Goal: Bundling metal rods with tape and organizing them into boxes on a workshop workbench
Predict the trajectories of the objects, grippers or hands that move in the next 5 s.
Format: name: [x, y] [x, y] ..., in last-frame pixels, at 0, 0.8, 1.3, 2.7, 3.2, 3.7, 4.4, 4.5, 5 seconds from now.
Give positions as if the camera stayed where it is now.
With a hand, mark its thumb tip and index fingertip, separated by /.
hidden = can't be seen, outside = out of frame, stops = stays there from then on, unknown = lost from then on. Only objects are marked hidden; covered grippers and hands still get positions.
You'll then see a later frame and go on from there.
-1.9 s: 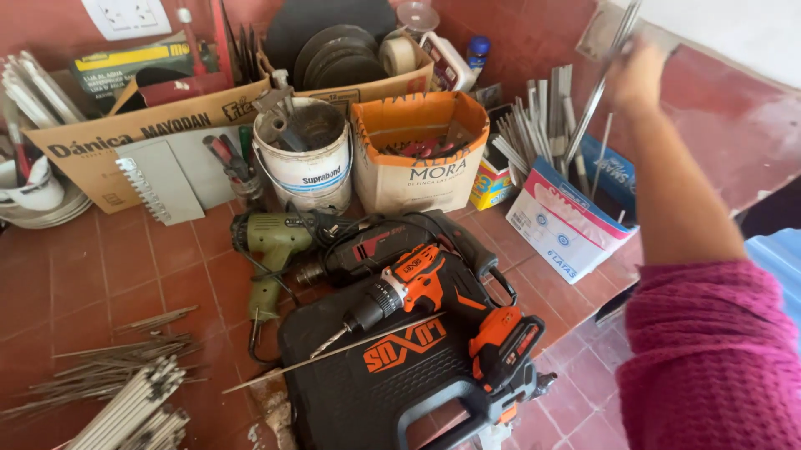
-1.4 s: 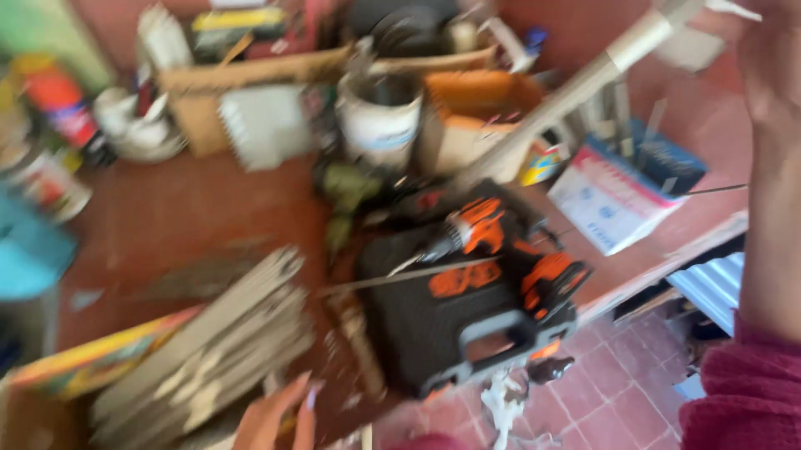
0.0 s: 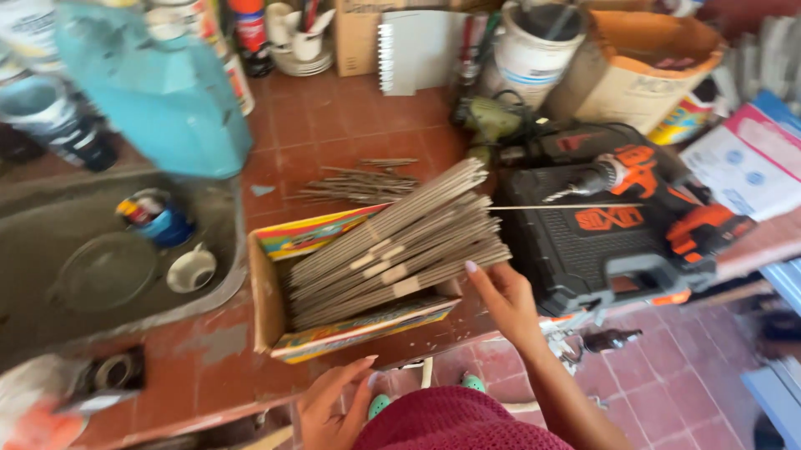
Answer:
left hand: [373, 376]/[370, 359] [451, 348]/[463, 336] [572, 325]/[575, 319] unknown
right hand: [470, 267]/[485, 293] [576, 283]/[553, 294] [701, 289]/[672, 296] outside unknown

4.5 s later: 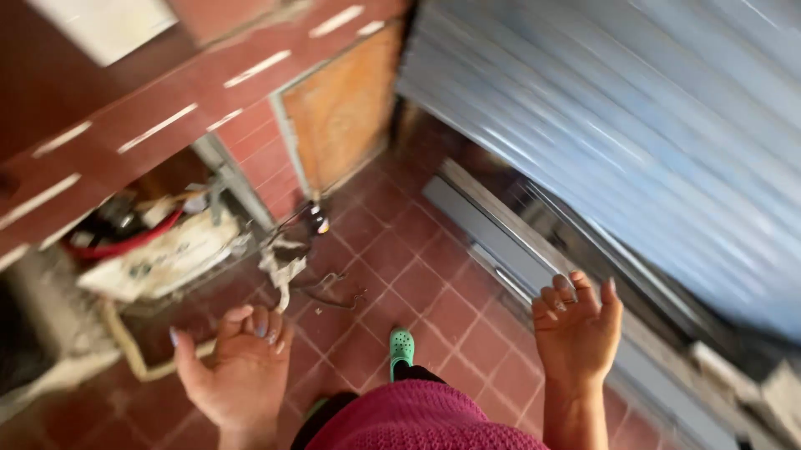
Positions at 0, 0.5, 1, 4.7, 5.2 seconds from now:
left hand: [178, 337]/[248, 319] [142, 402]/[200, 341] outside/[23, 232] unknown
right hand: [606, 281]/[575, 278] [444, 107]/[423, 121] [265, 18]/[249, 28] outside outside

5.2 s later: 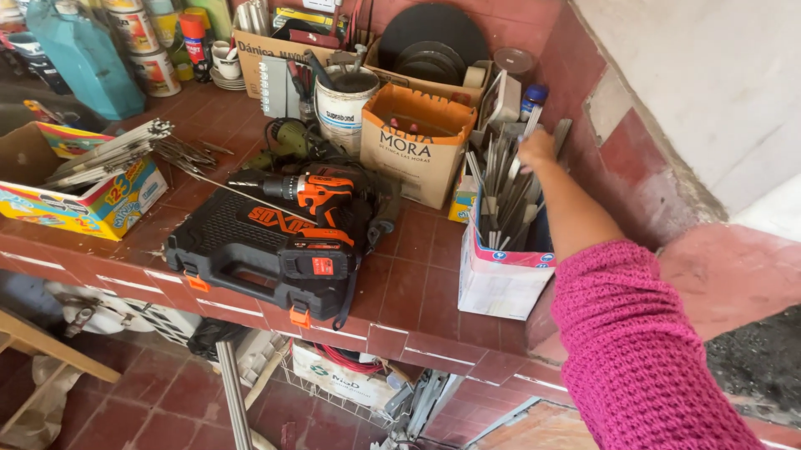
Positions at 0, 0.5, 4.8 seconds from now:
taped bundle of metal rods: [518, 162] [498, 78] [248, 394]
right hand: [520, 142]/[524, 146] [522, 7]/[523, 12] [528, 42]/[537, 78]

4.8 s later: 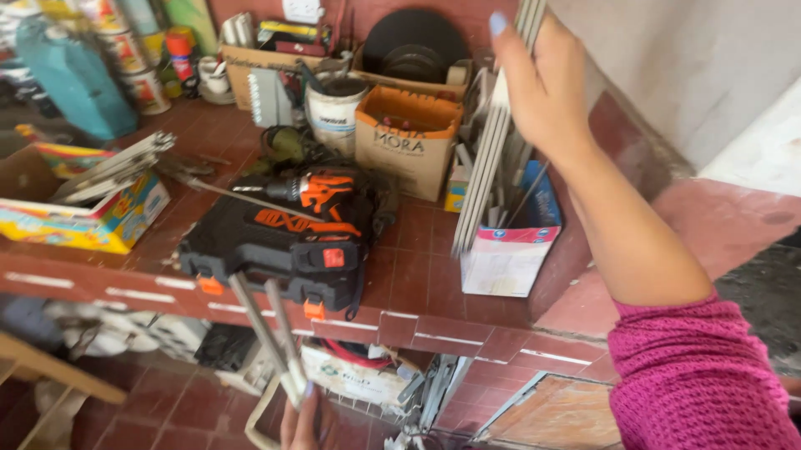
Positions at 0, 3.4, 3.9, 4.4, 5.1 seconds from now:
bunch of taped rod bundles: [295, 375] hidden hidden [238, 382] [234, 437]
rod bundle with loose masking tape: hidden [505, 187] [531, 109] [552, 126] [515, 442]
right hand: [503, 25]/[513, 55] [483, 199]/[483, 181] [526, 114]/[542, 86] [559, 123]/[568, 116] [537, 449]/[531, 424]

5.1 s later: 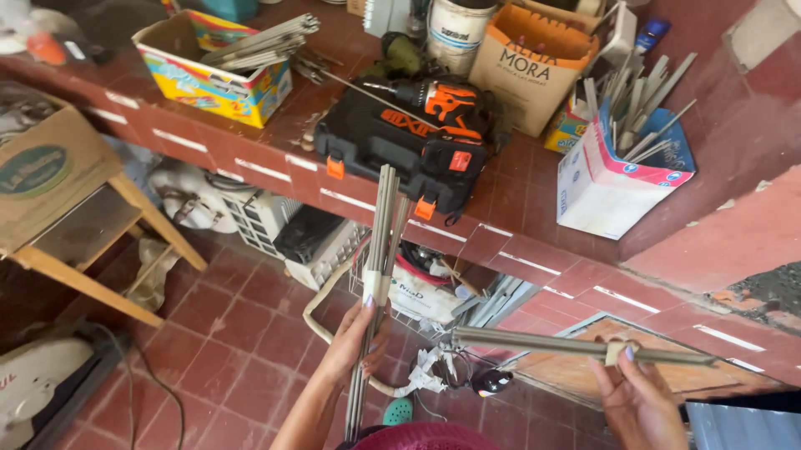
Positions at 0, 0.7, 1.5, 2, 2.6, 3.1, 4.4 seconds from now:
bunch of taped rod bundles: [374, 288] [151, 390] outside outside outside [238, 39] outside
rod bundle with loose masking tape: [601, 349] [433, 409] [257, 285] [269, 175] [286, 168] [259, 169] [196, 48]
left hand: [373, 301]/[391, 314] [169, 407]/[179, 416] outside outside outside [238, 56]/[236, 52] [178, 67]/[180, 82]
right hand: [623, 357]/[620, 337] [461, 414]/[463, 396] [276, 284]/[278, 281] [287, 171]/[288, 169] [298, 174]/[296, 170] [267, 174]/[272, 168] [181, 49]/[191, 47]

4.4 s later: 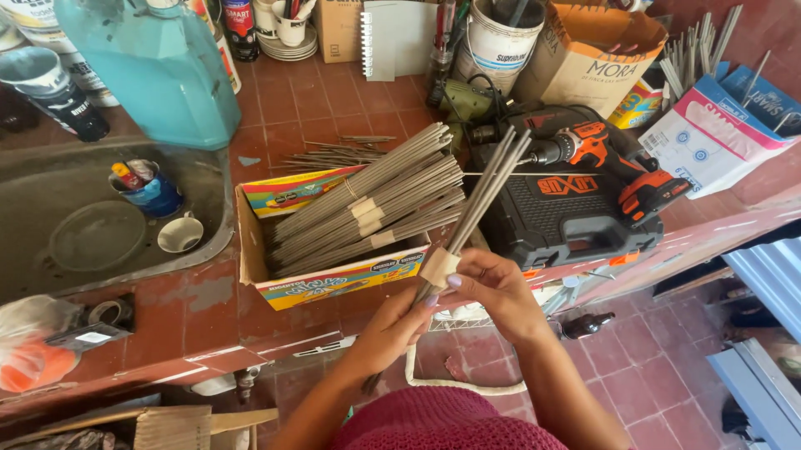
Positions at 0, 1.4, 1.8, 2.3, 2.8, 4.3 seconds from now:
rod bundle with loose masking tape: [441, 265] [419, 264] [435, 296] [405, 279] [408, 274] [505, 223]
left hand: [432, 302]/[435, 314] [397, 279]/[397, 315] [413, 310]/[395, 342] [383, 293]/[380, 332] [390, 286]/[387, 324] [497, 249]/[488, 262]
right hand: [451, 283]/[443, 270] [454, 279]/[446, 272] [435, 266]/[432, 260] [460, 275]/[449, 268] [453, 281]/[459, 272] [580, 161]/[522, 214]

